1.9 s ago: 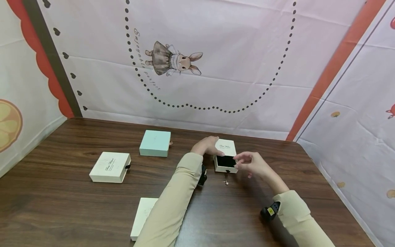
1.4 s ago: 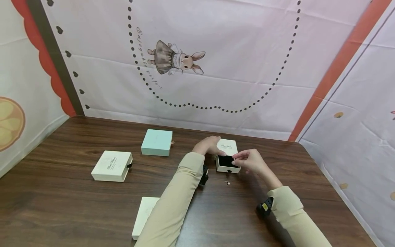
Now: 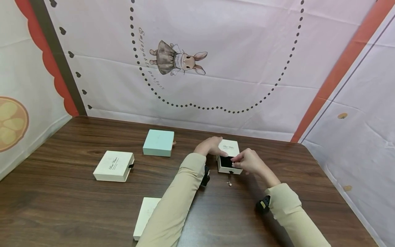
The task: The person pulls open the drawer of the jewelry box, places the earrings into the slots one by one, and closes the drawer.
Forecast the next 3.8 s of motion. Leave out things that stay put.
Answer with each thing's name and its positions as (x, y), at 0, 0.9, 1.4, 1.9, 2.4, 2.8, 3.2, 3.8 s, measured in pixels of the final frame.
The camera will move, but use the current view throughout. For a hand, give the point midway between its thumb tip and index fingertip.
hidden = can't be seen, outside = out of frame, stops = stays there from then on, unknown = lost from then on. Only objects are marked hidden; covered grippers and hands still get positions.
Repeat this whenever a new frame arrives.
small silver earring: (230, 184) (230, 184) (230, 184) (230, 184) (230, 184) (229, 184) (230, 185) (232, 176)
right hand: (230, 164) (235, 162) (233, 170) (232, 177) (229, 182) (227, 185) (228, 187) (230, 179)

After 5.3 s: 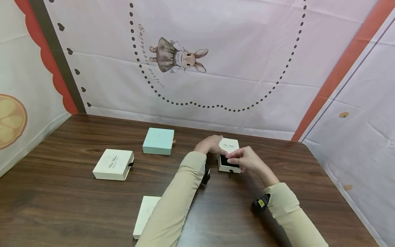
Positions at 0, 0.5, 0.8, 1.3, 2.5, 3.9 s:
right hand: (225, 160) (223, 162) (222, 162) (222, 162) (228, 161) (237, 163)

